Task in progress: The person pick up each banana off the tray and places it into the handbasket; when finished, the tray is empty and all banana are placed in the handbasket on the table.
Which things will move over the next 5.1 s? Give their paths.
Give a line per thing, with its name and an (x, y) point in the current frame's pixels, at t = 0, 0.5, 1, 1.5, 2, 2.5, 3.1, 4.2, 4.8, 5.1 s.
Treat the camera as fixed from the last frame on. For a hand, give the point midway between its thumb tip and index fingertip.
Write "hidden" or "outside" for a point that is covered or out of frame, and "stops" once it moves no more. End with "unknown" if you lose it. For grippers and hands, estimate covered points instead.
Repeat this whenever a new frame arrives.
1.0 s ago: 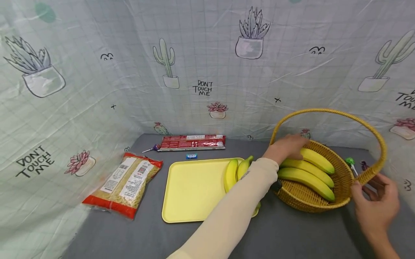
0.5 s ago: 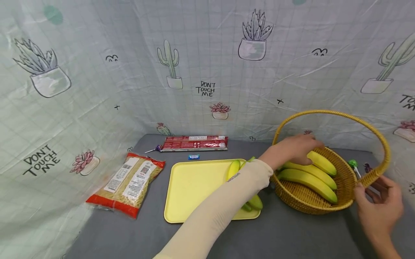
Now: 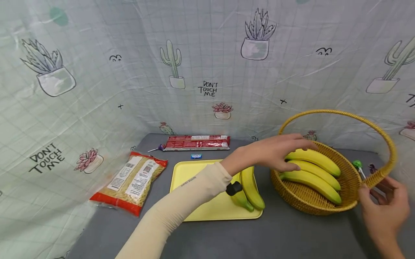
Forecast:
yellow banana: (240, 196) (240, 196) (237, 190) (233, 189) (227, 191) (221, 192) (216, 188) (253, 181) (300, 185) (314, 182)
left hand: (308, 159) (260, 166) (239, 179) (230, 185) (224, 186) (219, 192) (215, 191) (251, 183) (295, 186) (308, 184)

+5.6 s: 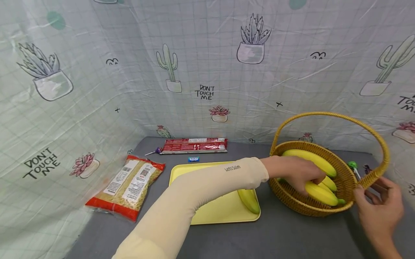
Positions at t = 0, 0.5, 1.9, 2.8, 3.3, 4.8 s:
yellow banana: (314, 190) (307, 196) (296, 194) stops
yellow banana: (246, 196) (246, 196) (246, 196) (243, 189) (233, 191) (268, 188)
left hand: (309, 191) (302, 195) (267, 192) (242, 190) (234, 195) (268, 192)

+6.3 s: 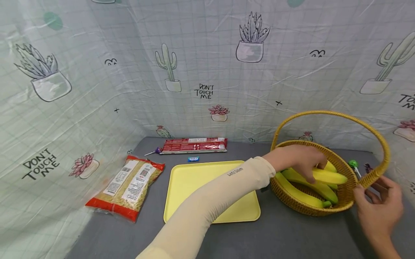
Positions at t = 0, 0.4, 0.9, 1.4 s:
yellow banana: (317, 174) (312, 185) (309, 188) (309, 188)
left hand: (316, 178) (311, 188) (317, 182) (316, 181)

